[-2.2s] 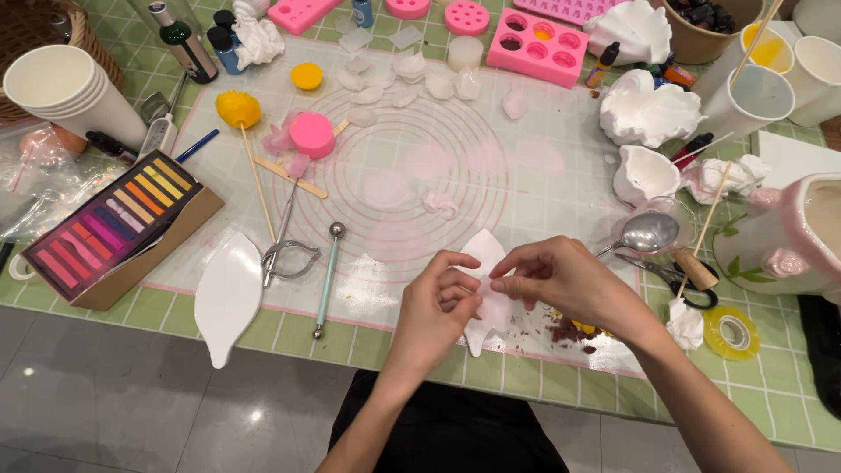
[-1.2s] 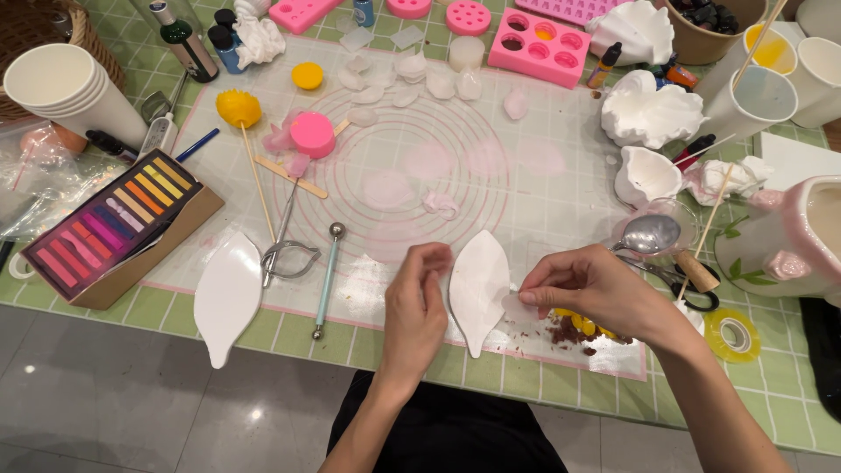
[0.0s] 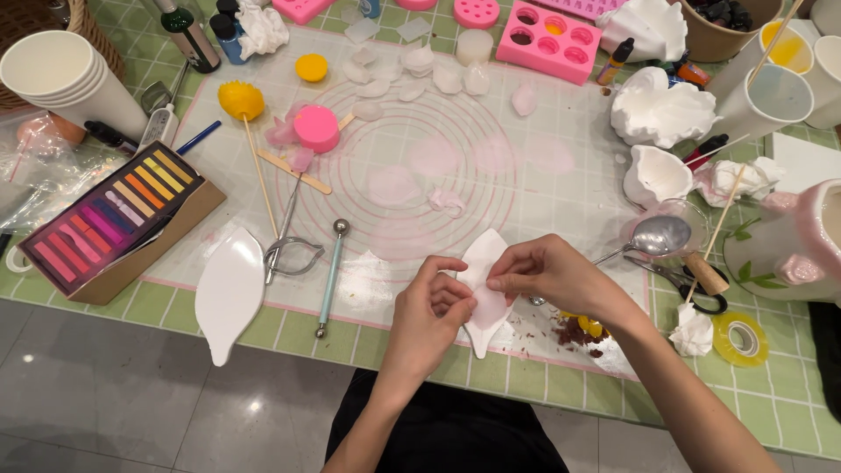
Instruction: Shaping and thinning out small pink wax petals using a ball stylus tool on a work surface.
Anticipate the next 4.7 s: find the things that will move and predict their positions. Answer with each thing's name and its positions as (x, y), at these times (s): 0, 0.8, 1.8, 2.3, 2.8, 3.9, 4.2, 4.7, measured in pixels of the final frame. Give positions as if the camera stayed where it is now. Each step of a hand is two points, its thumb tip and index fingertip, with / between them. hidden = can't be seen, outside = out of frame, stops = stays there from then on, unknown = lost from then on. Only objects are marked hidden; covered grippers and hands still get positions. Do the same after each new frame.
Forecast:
metal petal cutter: (294, 256) (294, 256) (294, 256) (294, 256) (294, 256) (292, 260) (197, 243) (233, 213)
left hand: (474, 301)/(467, 271) (470, 299)/(465, 271) (474, 307)/(468, 273) (466, 307)/(467, 272) (478, 325)/(480, 291) (300, 279)/(289, 230) (223, 249)/(165, 212) (235, 237)/(202, 219)
right hand: (493, 286)/(491, 287) (488, 281)/(492, 284) (489, 282)/(496, 283) (493, 293)/(494, 267) (494, 330)/(489, 289) (503, 350)/(500, 322) (514, 349)/(510, 327) (519, 347)/(516, 329)

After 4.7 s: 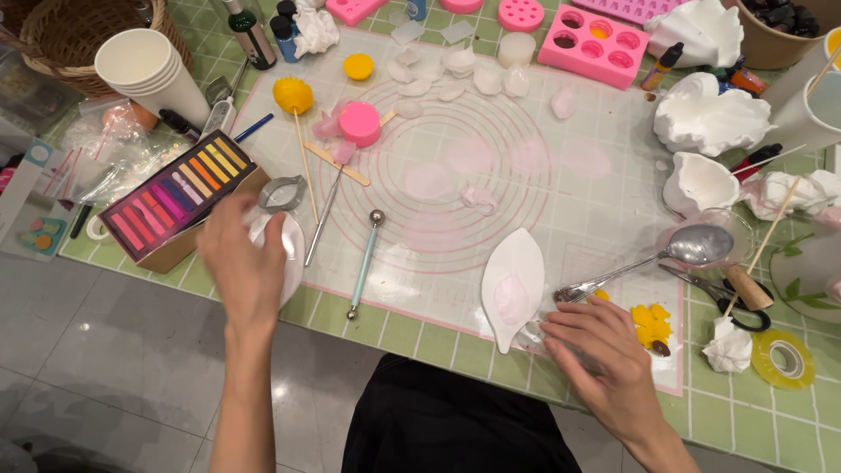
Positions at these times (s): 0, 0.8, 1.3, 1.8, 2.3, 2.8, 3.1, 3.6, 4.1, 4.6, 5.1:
white leaf-shaped veiner mold half: (286, 256) (427, 285) (517, 284) (515, 286) (516, 286) (518, 289) (516, 291) (515, 288) (514, 289) (518, 286) (522, 292)
left hand: (282, 219)/(254, 200) (416, 268)/(396, 225) (512, 262)/(502, 232) (511, 270)/(503, 236) (515, 269)/(507, 238) (511, 271)/(505, 240) (512, 275)/(503, 242) (496, 308)/(503, 293) (487, 341)/(500, 328) (492, 344)/(510, 315) (507, 263)/(498, 253)
right hand: (550, 346)/(548, 328) (570, 320)/(566, 302) (551, 329)/(548, 301) (545, 332)/(543, 308) (549, 335)/(545, 309) (541, 336)/(538, 308) (538, 334)/(539, 307) (533, 323)/(528, 298) (538, 330)/(528, 305) (544, 335)/(519, 307) (555, 334)/(517, 309)

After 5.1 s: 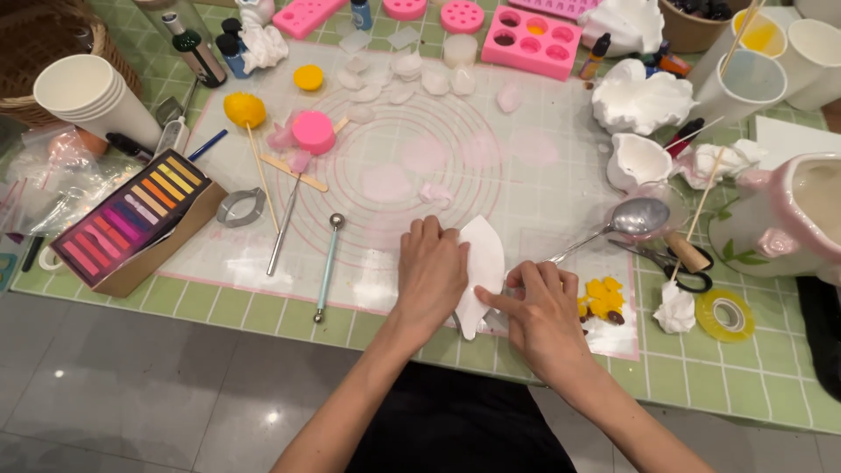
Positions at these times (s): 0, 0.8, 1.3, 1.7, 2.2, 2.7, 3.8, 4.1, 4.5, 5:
white leaf-shaped veiner mold half: (480, 273) (476, 276) (485, 246) (475, 210) (469, 208) (462, 227) (458, 230) (471, 224) (466, 226) (484, 201)
left hand: (465, 248)/(458, 241) (467, 269)/(463, 207) (470, 244)/(451, 157) (460, 218)/(435, 152) (462, 226)/(464, 217) (463, 226)/(462, 216) (472, 228)/(471, 218) (460, 205)/(474, 212) (459, 206)/(469, 207) (473, 227)/(480, 231)
right hand: (516, 311)/(479, 291) (518, 318)/(477, 297) (505, 265)/(514, 221) (485, 232)/(472, 219) (477, 236)/(473, 226) (467, 250)/(465, 239) (468, 252)/(465, 240) (476, 238)/(470, 229) (472, 241)/(465, 231) (485, 228)/(480, 221)

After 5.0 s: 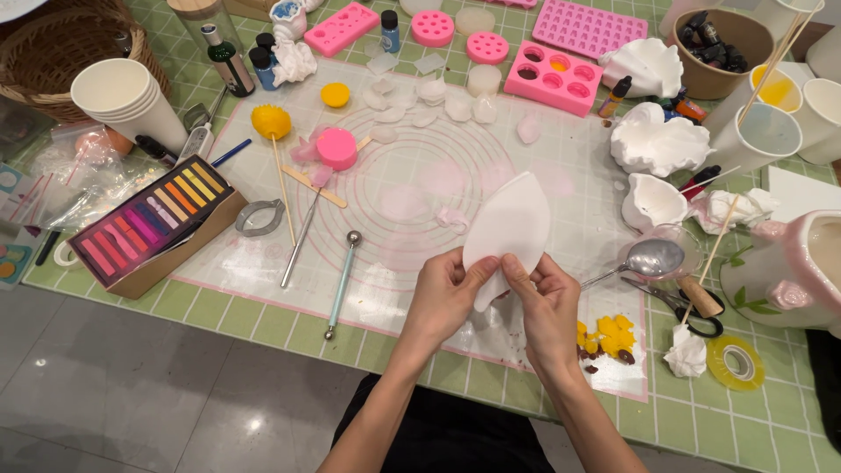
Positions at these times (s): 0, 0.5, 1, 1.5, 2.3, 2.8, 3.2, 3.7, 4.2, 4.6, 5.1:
white leaf-shaped veiner mold half: (507, 234) (514, 226) (515, 236) (497, 240) (507, 249) (501, 255) (501, 252) (502, 266) (500, 273) (506, 268) (500, 262)
left hand: (495, 259)/(500, 263) (496, 257)/(504, 256) (505, 267)/(508, 279) (481, 273)/(490, 278) (494, 283)/(499, 287) (494, 278)/(502, 299) (493, 271)/(501, 289) (492, 286)/(498, 303) (498, 292)/(504, 313) (500, 294)/(503, 310) (488, 292)/(493, 294)
right hand: (508, 261)/(501, 253) (515, 249)/(505, 244) (519, 256)/(504, 253) (504, 259)/(489, 255) (513, 259)/(498, 266) (507, 260)/(492, 269) (511, 257)/(489, 272) (501, 263)/(484, 276) (515, 260)/(492, 273) (520, 259)/(497, 277) (524, 256)/(496, 269)

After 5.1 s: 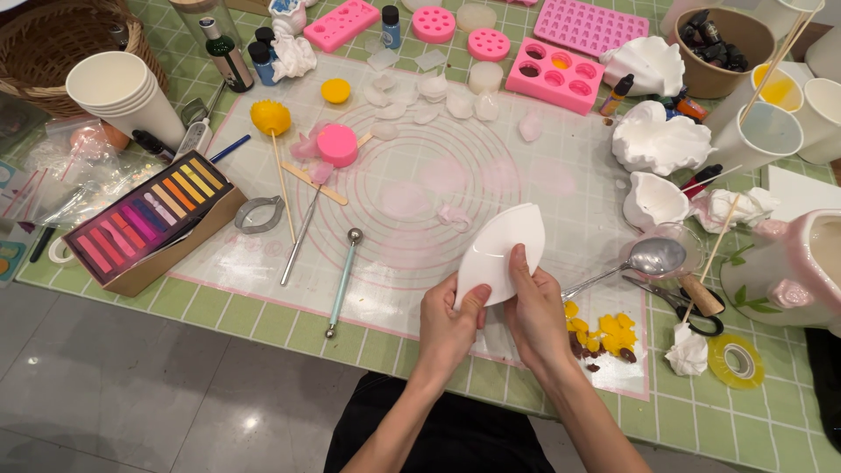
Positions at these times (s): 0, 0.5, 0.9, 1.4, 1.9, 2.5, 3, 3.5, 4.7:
pink wax petal: hidden hidden hidden (484, 289) (480, 302) (484, 284) (478, 280) (451, 281) (533, 300)
white leaf-shaped veiner mold half: hidden hidden hidden (485, 279) (482, 284) (496, 258) (496, 264) (488, 291) (486, 272)
white leaf-shaped veiner mold half: (499, 255) (502, 258) (493, 262) (464, 245) (285, 259) (294, 284) stops
left hand: (486, 285)/(492, 288) (492, 293)/(482, 299) (493, 319)/(479, 283) (439, 274)/(443, 270) (286, 289)/(273, 283) (488, 301)/(473, 271) (478, 295)/(470, 283) (427, 278)/(437, 274) (521, 305)/(518, 288)
right hand: (523, 249)/(495, 262) (508, 266)/(491, 269) (529, 266)/(489, 269) (521, 279)/(486, 285) (517, 292)/(486, 289) (512, 288)/(495, 272) (512, 293)/(511, 268) (501, 294)/(520, 264) (613, 269)/(546, 226)

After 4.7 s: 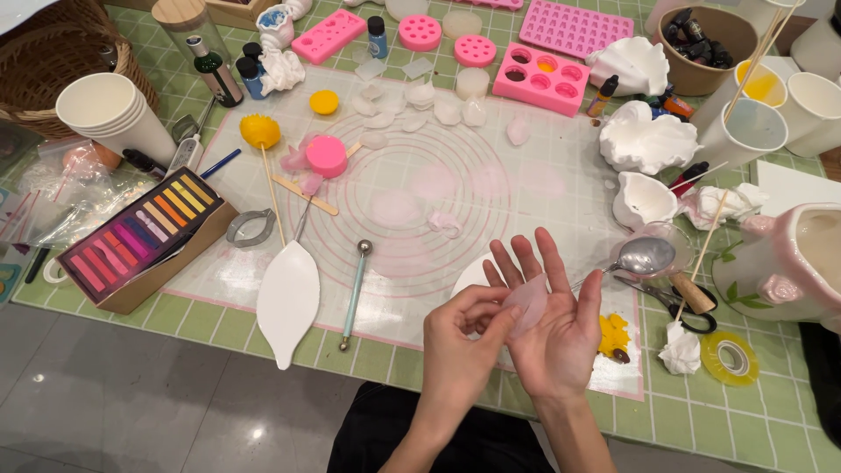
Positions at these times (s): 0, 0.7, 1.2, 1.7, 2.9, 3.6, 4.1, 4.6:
pink wax petal: (526, 305) (511, 292) (525, 297) (518, 299) (531, 325) (527, 312) stops
teal ball stylus: (355, 296) (355, 296) (353, 266) (344, 271) (491, 305) (484, 311) (487, 318) (491, 320)
left hand: (515, 310)/(510, 293) (510, 306)/(501, 305) (390, 282)/(381, 276) (352, 276)/(345, 272) (485, 317)/(481, 303) (483, 321)/(473, 326) (492, 328)/(482, 328) (497, 330)/(482, 332)
right hand: (604, 272)/(536, 230) (576, 277)/(521, 238) (561, 260)/(518, 230) (568, 253)/(498, 231) (591, 268)/(493, 250) (597, 260)/(494, 237) (607, 264)/(495, 240) (612, 265)/(500, 241)

